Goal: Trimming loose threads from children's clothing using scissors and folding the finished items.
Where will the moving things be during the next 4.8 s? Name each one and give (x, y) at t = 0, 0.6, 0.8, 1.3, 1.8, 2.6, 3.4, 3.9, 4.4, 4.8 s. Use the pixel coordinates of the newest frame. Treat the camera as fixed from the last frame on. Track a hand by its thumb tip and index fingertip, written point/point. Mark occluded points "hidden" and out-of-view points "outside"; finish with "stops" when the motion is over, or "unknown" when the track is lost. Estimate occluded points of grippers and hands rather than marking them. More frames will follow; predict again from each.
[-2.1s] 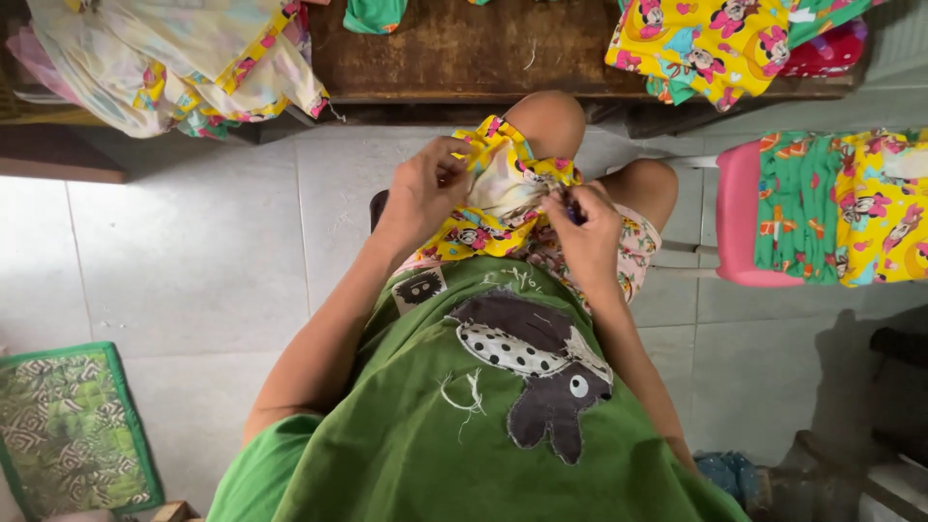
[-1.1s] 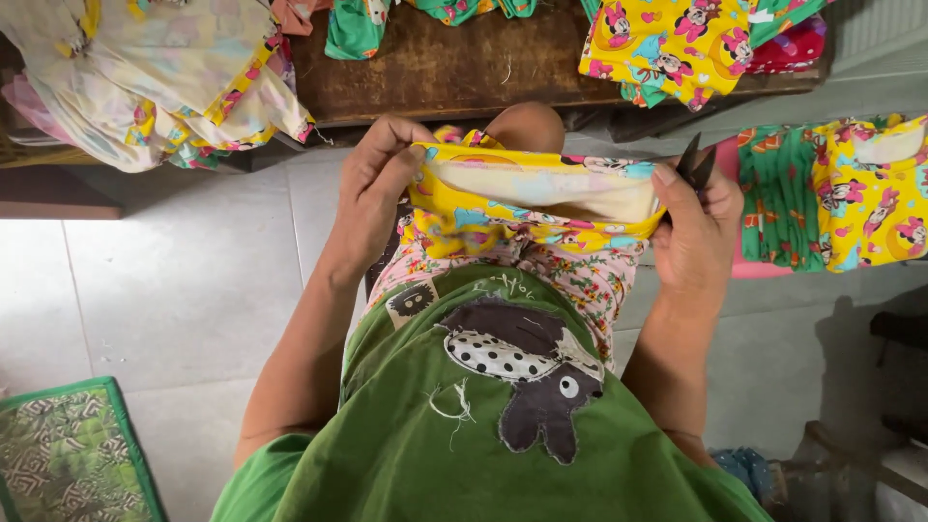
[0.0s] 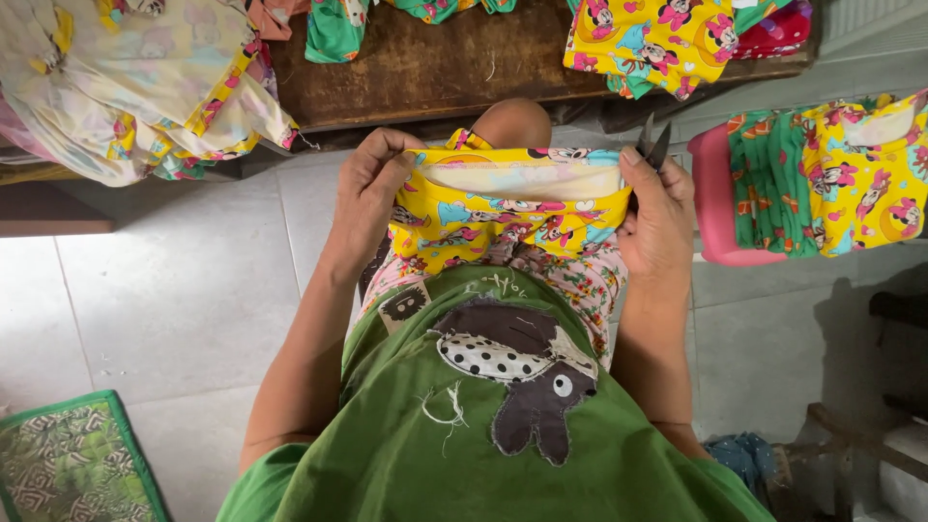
yellow Minnie Mouse shirt: (505, 206) (489, 209) (488, 208) (473, 188) (488, 203) (477, 191) (479, 203) (482, 203) (483, 204) (480, 194)
dark blue thread snips: (652, 146) (623, 176) (614, 183) (599, 207) (589, 193) (579, 219) (587, 214) (586, 211) (592, 203) (588, 240)
left hand: (405, 158)/(424, 152) (414, 152)/(428, 142) (443, 157)/(447, 115) (536, 208)/(540, 209) (498, 181)/(506, 194) (530, 235)/(533, 212) (526, 218)/(524, 212) (525, 208)/(526, 203) (530, 254)/(531, 196) (522, 233)/(529, 205)
right hand: (627, 151)/(628, 175) (591, 193)/(592, 186) (583, 198)/(578, 189) (545, 210)/(584, 187) (562, 212)/(561, 212) (534, 228)/(547, 220) (542, 242)/(557, 231) (547, 235)/(568, 242) (554, 219)/(570, 235) (526, 252)/(553, 239)

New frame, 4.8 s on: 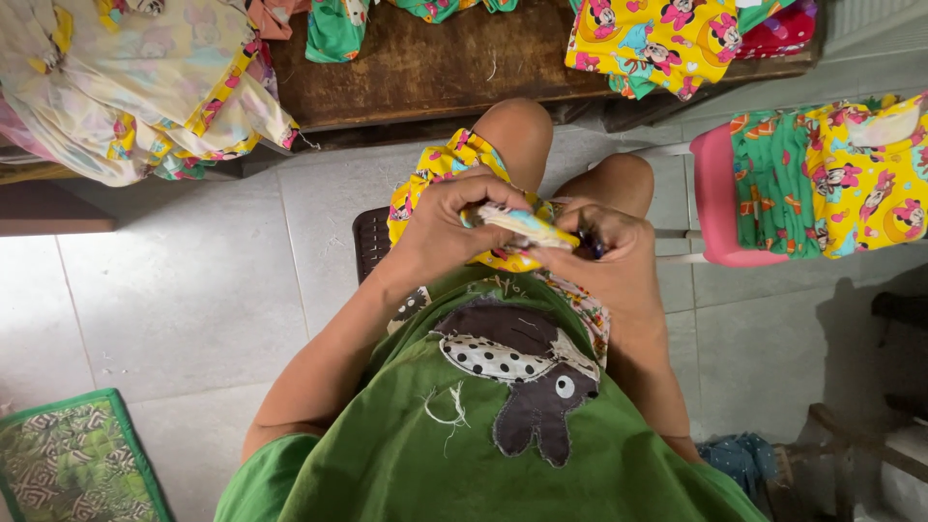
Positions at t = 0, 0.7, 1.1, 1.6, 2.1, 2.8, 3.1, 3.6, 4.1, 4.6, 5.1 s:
yellow Minnie Mouse shirt: (478, 196) (475, 201) (476, 200) (485, 202) (466, 203) (452, 206) (459, 207) (462, 208) (466, 206) (464, 212) (479, 218)
dark blue thread snips: (587, 242) (583, 232) (585, 229) (537, 256) (548, 223) (540, 213) (542, 211) (547, 205) (557, 209) (564, 213) (603, 212)
left hand: (520, 235)/(527, 207) (538, 254)/(535, 267) (521, 248)/(539, 244) (462, 193)/(467, 172) (436, 178)/(478, 149) (494, 269)/(486, 178) (494, 263)/(485, 172) (501, 269)/(492, 169) (498, 263)/(490, 172) (492, 264)/(485, 175) (471, 232)/(478, 185)
right hand: (525, 254)/(551, 241) (552, 230)/(569, 222) (573, 218)/(568, 220) (518, 222)/(529, 217) (501, 225)/(510, 222) (501, 225)/(494, 216) (499, 237)/(507, 233) (504, 219)/(513, 230) (507, 216)/(515, 227) (513, 214)/(516, 221) (576, 219)/(574, 230)

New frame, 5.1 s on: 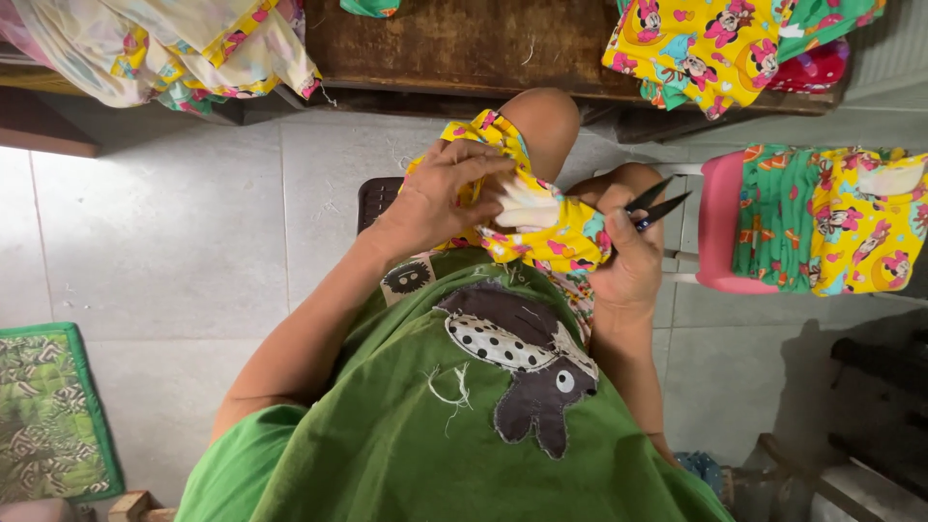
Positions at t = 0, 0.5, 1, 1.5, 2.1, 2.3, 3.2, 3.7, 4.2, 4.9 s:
yellow Minnie Mouse shirt: (515, 196) (502, 187) (507, 193) (508, 194) (502, 174) (502, 182) (511, 187) (498, 177) stops
dark blue thread snips: (650, 207) (604, 221) (589, 201) (615, 200) (546, 258) (585, 229) (631, 194) (569, 219) (594, 209) (611, 225)
left hand: (499, 211)/(517, 163) (489, 190)/(504, 165) (505, 196)/(514, 187) (503, 201)/(509, 211) (506, 183)/(509, 153) (516, 205)/(515, 168) (510, 188)/(514, 150) (502, 178)/(508, 163) (499, 184)/(511, 200) (520, 194)/(531, 200)
right hand: (621, 210)/(614, 222) (542, 235)/(566, 187) (538, 221)/(551, 203) (564, 197)/(572, 194) (501, 238)/(505, 226) (536, 222)/(551, 195) (573, 188)/(597, 163) (508, 233)/(543, 187) (535, 228)/(558, 198) (548, 207)/(569, 185)

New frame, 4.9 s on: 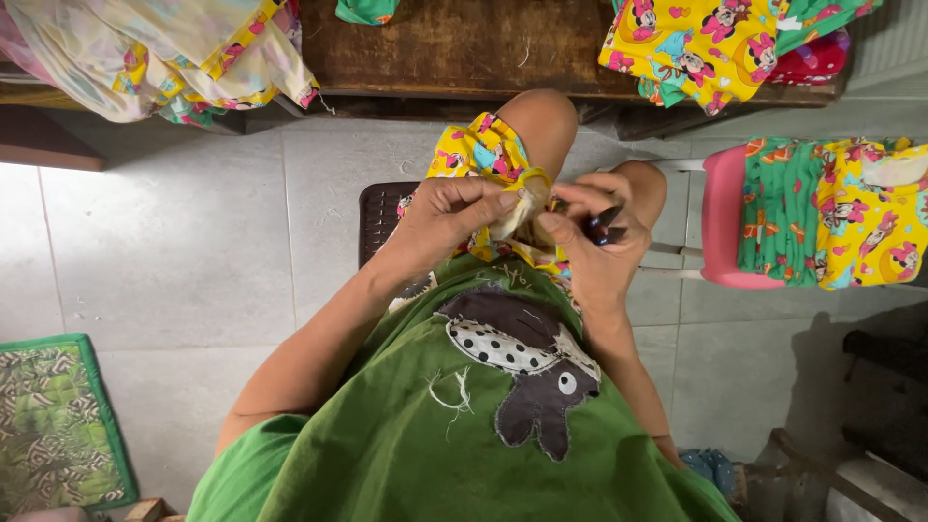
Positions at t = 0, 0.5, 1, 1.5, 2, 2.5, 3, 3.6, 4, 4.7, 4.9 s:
yellow Minnie Mouse shirt: (493, 186) (491, 183) (507, 199) (596, 158) (604, 203) (613, 204) (720, 279) outside outside outside outside
dark blue thread snips: (605, 228) (610, 196) (634, 218) (824, 207) (655, 243) (657, 272) outside hidden hidden hidden hidden
left hand: (512, 200)/(524, 205) (515, 204)/(528, 199) (494, 174)/(508, 152) (473, 54)/(523, 42) unknown
right hand: (541, 211)/(562, 188) (585, 189)/(569, 183) (614, 207)/(613, 202) (766, 197)/(809, 201) (544, 250)/(609, 193) (588, 218)/(599, 229) outside unknown

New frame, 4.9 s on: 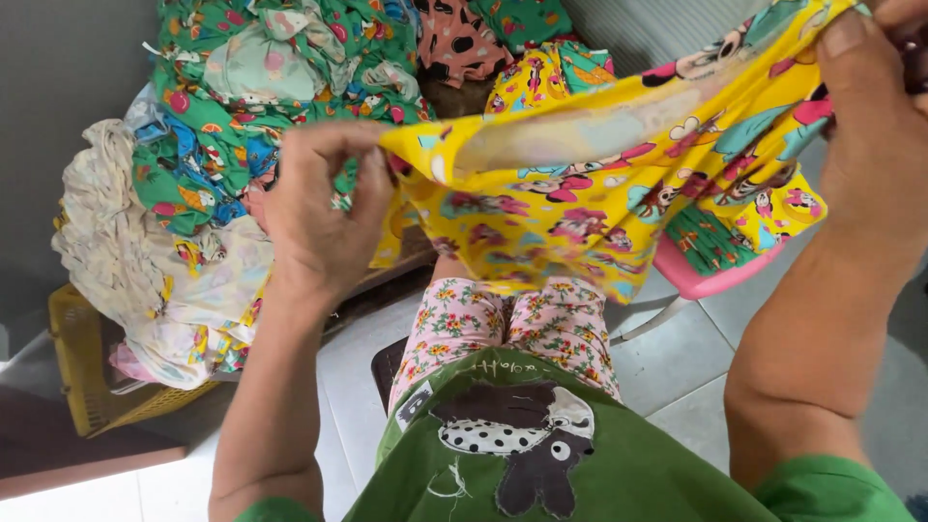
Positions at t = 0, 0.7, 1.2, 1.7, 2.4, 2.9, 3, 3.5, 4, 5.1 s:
yellow Minnie Mouse shirt: (587, 188) (611, 192) (502, 273) (508, 279) (502, 283) (489, 272) (487, 274) (484, 286) (494, 286) (494, 286)
dark blue thread snips: hidden hidden hidden hidden (614, 376) (471, 261) (423, 256) (385, 236) stops
yellow Minnie Mouse shorts: (526, 83) (526, 83) (526, 83) (526, 83) (526, 83) (526, 83) (526, 83) (526, 83) (526, 83) (507, 114)
left hand: (371, 156)/(369, 140) (450, 89)/(465, 92) (405, 197)/(411, 188) (429, 308)/(417, 311) (417, 304)/(419, 292) (422, 329)/(423, 315) (416, 337)/(414, 323) (406, 356)/(412, 346) (422, 295)/(425, 289) (515, 122)/(516, 118)
right hand: (844, 31)/(853, 29) (755, 161)/(780, 157) (412, 341)/(406, 335) (581, 360)/(586, 340) (586, 370)/(573, 356) (460, 257)/(444, 235) (416, 244)/(399, 223) (442, 181)/(442, 170) (565, 151)/(552, 143) (553, 162)/(539, 154)

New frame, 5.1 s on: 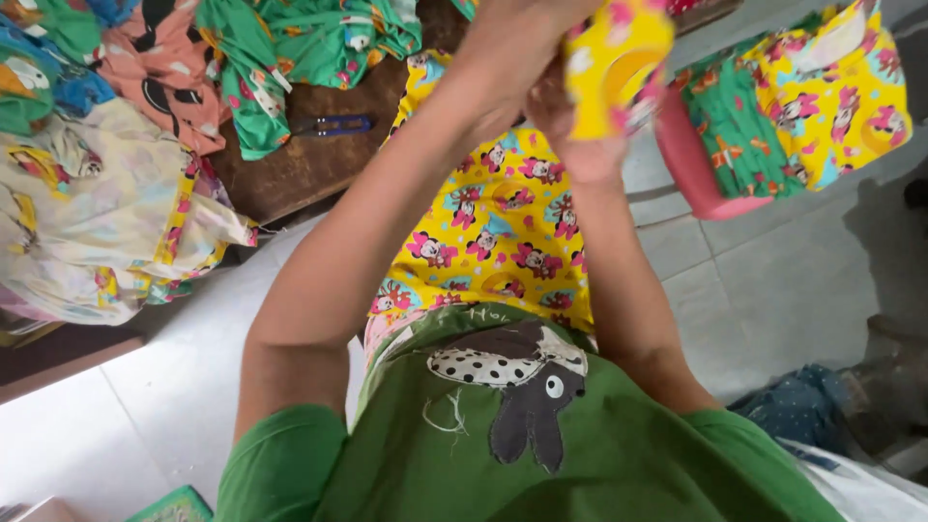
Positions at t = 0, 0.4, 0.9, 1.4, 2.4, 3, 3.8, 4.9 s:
yellow Minnie Mouse shirt: (493, 232) (493, 232) (493, 232) (493, 232) (510, 213) (500, 199) (488, 192) (482, 196)
yellow Minnie Mouse shorts: (616, 65) (513, 212) (529, 216) (520, 222) (513, 190) (513, 190) (513, 190) (488, 179)
left hand: outside (445, 199)/(428, 175) (442, 195)/(434, 160) (439, 218)/(431, 193) (396, 289)/(398, 260) (382, 210)/(383, 183) (398, 135)/(369, 112) (372, 133)/(371, 130)
right hand: (613, 75)/(592, 55) (656, 194)/(598, 191) (594, 218)/(613, 198) (609, 225)/(640, 208) (634, 291)/(637, 275) (639, 218)/(645, 213) (586, 127)/(593, 122) (569, 131)/(573, 139)

